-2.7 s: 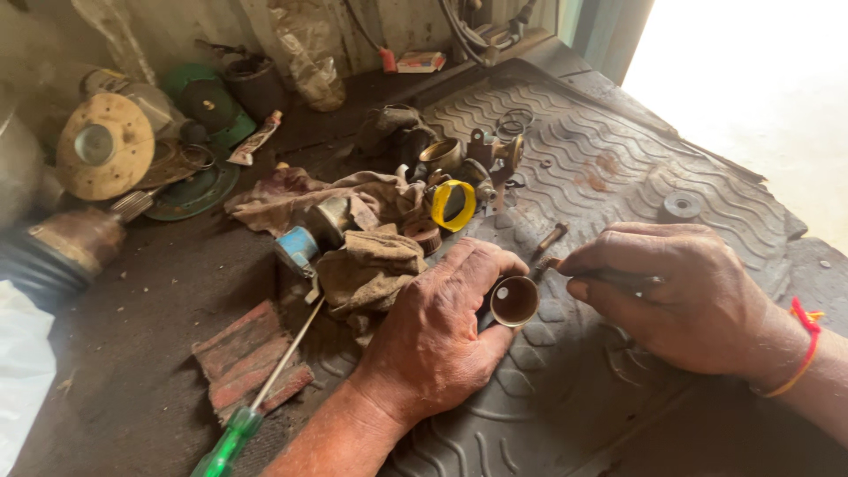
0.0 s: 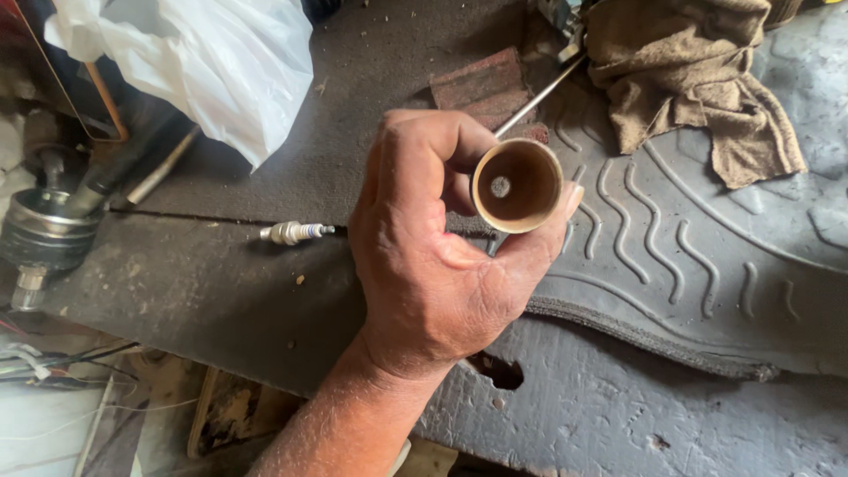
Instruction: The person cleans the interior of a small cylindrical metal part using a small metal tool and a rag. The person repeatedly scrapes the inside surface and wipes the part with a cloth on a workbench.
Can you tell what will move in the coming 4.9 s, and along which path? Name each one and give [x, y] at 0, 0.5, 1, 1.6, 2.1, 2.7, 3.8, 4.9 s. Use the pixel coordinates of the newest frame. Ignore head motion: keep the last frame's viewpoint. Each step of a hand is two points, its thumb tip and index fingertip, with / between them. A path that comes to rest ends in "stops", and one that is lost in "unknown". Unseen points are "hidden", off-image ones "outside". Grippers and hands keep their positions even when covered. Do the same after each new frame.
small cylindrical metal cup: [515, 186] [528, 179] [537, 207] [547, 236] [599, 221] outside outside outside
left hand: [571, 191]/[489, 172] [578, 193]/[495, 157] [566, 208]/[515, 173] [552, 226]/[534, 194] [611, 255]/[622, 159] outside outside outside

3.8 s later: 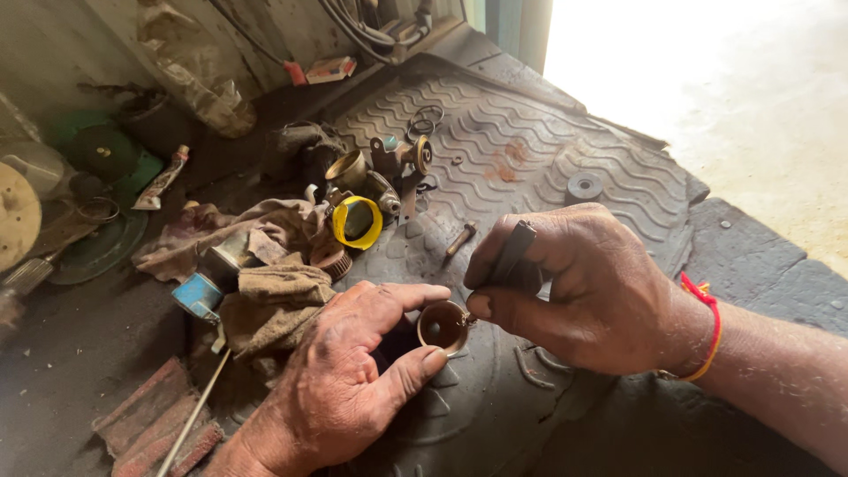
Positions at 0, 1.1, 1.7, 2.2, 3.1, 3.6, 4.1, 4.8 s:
small cylindrical metal cup: [439, 329] [458, 333] [444, 322] [427, 302] [432, 290] [438, 286] stops
thin dark metal scraping tool: [504, 265] [541, 230] [529, 253] [511, 270] [498, 274] [489, 282] [506, 278] [483, 287]
left hand: [441, 355]/[441, 292] [476, 365]/[458, 315] [453, 349]/[441, 299] [434, 329]/[424, 274] [408, 310]/[428, 257] [419, 306]/[435, 251] [426, 309]/[436, 259] [421, 305]/[437, 255]
right hand: [478, 306]/[483, 289] [503, 245]/[512, 249] [491, 275]/[500, 268] [488, 296]/[483, 280] [485, 298]/[474, 281] [471, 308]/[466, 288] [488, 303]/[478, 288] [508, 294]/[476, 264]

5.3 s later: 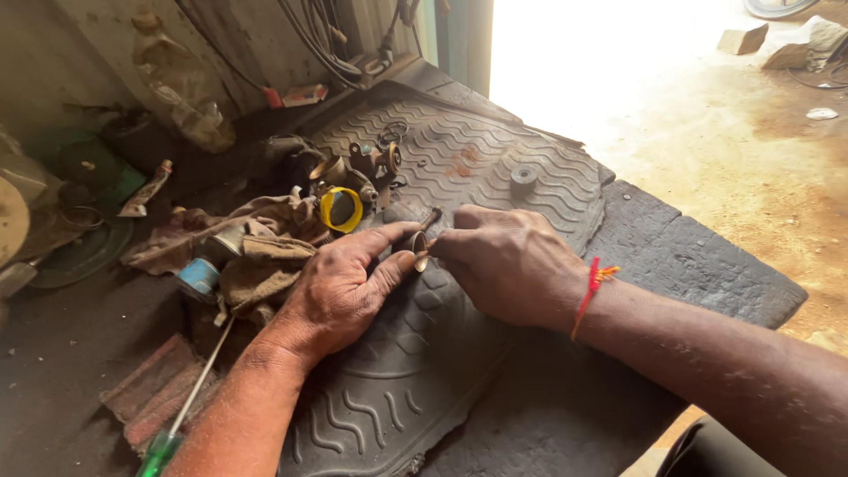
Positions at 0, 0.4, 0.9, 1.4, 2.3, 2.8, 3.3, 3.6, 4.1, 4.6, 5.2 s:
thin dark metal scraping tool: [429, 246] [453, 249] hidden hidden [437, 247] [439, 245] [438, 236] [434, 231] [436, 232] [429, 237] [431, 239]
left hand: [412, 259]/[415, 226] [401, 250]/[412, 225] [404, 248]/[419, 223] [398, 241]/[410, 222] [404, 235]/[418, 218] [401, 240]/[417, 220] [389, 239]/[409, 220] stops
right hand: [442, 263]/[436, 257] [457, 252]/[450, 238] [446, 256]/[439, 253] [442, 256]/[441, 254] [435, 246]/[439, 242] [438, 245]/[440, 243] [434, 245]/[433, 231] [430, 242]/[425, 223] [425, 244]/[424, 232] [420, 251]/[421, 239] [417, 252]/[424, 238]

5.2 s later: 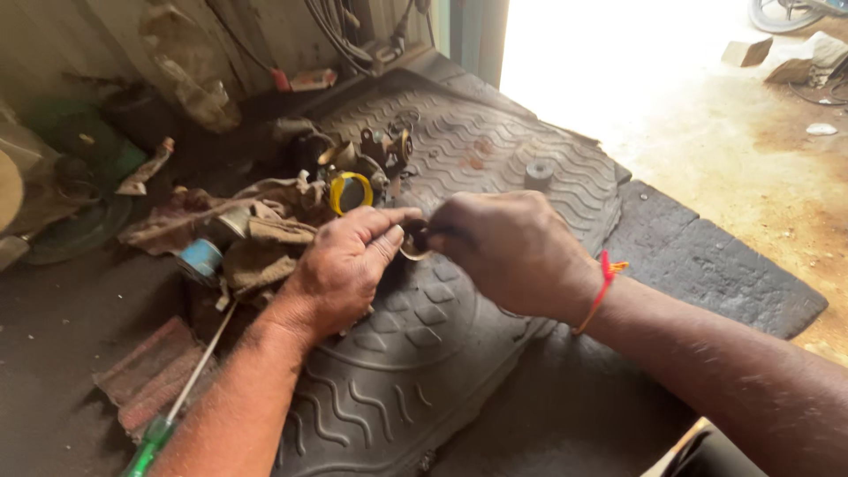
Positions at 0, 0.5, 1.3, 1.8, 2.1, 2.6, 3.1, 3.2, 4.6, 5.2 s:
thin dark metal scraping tool: [444, 232] [445, 224] [446, 226] [453, 225] [455, 229] [445, 232] [444, 242] [444, 253] [451, 229] [455, 220]
left hand: [400, 232]/[415, 215] [396, 230]/[411, 214] [396, 230]/[415, 214] [398, 226]/[415, 214] [399, 225]/[414, 212] [402, 229]/[417, 211] [431, 257]/[410, 219] [435, 265]/[415, 224] [437, 271]/[426, 232] [451, 268]/[422, 227]
right hand: [430, 245]/[437, 231] [433, 244]/[439, 229] [429, 240]/[430, 229] [434, 239]/[441, 229] [433, 242]/[442, 229] [431, 246]/[439, 228] [423, 255]/[423, 233] [426, 262]/[419, 238] [425, 241]/[447, 241] [423, 240]/[443, 243]

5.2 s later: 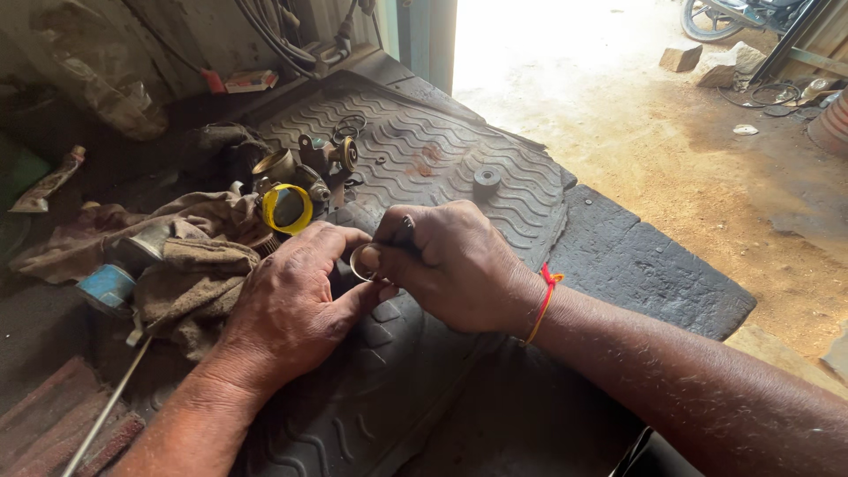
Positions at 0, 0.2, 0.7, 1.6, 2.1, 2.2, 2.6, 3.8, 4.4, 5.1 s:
small cylindrical metal cup: [360, 264] [354, 270] [365, 273] [375, 278] [368, 279] [356, 277] [378, 273] [367, 281] [386, 265] [378, 280]
thin dark metal scraping tool: [400, 235] [400, 244] [408, 248] [409, 241] [411, 253] [398, 262] [415, 230] [394, 252] [392, 233] [400, 231]
left hand: [398, 287]/[367, 242] [387, 295]/[381, 243] [400, 308]/[377, 260] [398, 311]/[383, 267] [397, 311]/[382, 265] [396, 311]/[382, 263] [398, 306]/[381, 265] [407, 304]/[366, 259] [407, 305]/[358, 264] [410, 304]/[364, 267]
right hand: [365, 258]/[389, 259] [365, 267]/[369, 258] [371, 267]/[371, 254] [377, 263]/[385, 263] [375, 276]/[388, 269] [370, 284]/[373, 276] [394, 243]/[405, 234] [382, 263]/[387, 257] [383, 255]/[398, 245] [375, 258]/[386, 253]

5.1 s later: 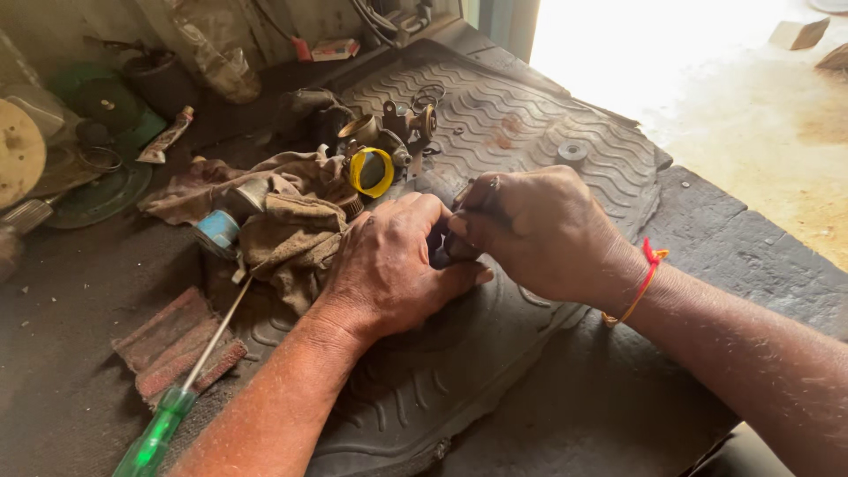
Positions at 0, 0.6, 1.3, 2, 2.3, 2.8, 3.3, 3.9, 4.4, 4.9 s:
thin dark metal scraping tool: [482, 199] [495, 204] [480, 207] [471, 214] [510, 207] [500, 220] [502, 218] [496, 209] stops
left hand: [485, 273]/[441, 233] [479, 274]/[451, 227] [474, 268]/[451, 225] [482, 283]/[459, 235] [478, 279]/[469, 231] [486, 283]/[469, 237] [484, 281]/[469, 242] [486, 289]/[462, 242] [490, 284]/[459, 240] [491, 286]/[447, 245]
right hand: [456, 224]/[464, 221] [464, 215]/[480, 210] [461, 224]/[473, 222] [452, 238]/[464, 231] [487, 207]/[491, 206] [466, 231]/[476, 231] [473, 226]/[484, 224] [472, 220]/[482, 234] [475, 229]/[478, 223] [462, 215]/[474, 235]

